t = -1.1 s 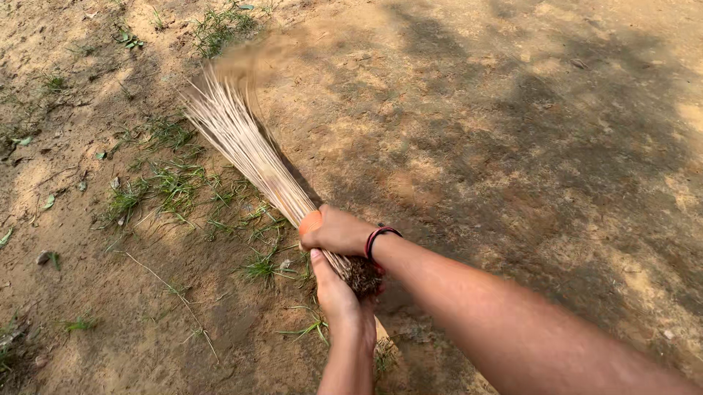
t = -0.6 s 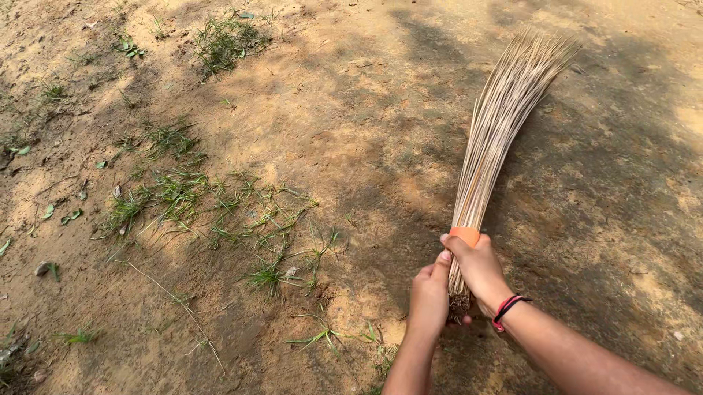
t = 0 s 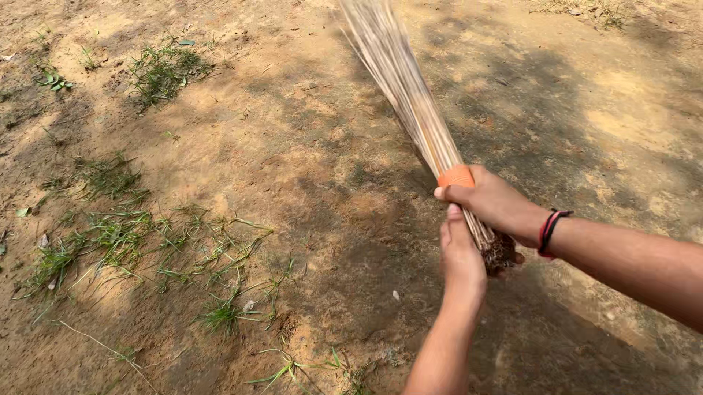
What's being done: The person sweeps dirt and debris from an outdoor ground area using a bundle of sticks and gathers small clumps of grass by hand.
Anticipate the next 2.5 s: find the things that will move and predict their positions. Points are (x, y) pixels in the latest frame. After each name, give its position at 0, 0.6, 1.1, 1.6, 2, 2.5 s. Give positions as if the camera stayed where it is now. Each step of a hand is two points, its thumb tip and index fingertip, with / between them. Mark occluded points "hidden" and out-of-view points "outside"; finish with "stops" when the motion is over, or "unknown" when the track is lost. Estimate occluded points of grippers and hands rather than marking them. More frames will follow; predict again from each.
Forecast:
stick broom with orange band: (426, 126) (483, 143) (447, 107) (578, 134) (392, 129) outside
left hand: (450, 209)/(470, 215) (475, 216)/(504, 229) (466, 177)/(483, 183) (526, 177)/(528, 210) (423, 187)/(438, 201) outside
right hand: (441, 192)/(454, 181) (475, 204)/(481, 213) (457, 162)/(466, 154) (534, 172)/(528, 182) (416, 174)/(415, 172) outside

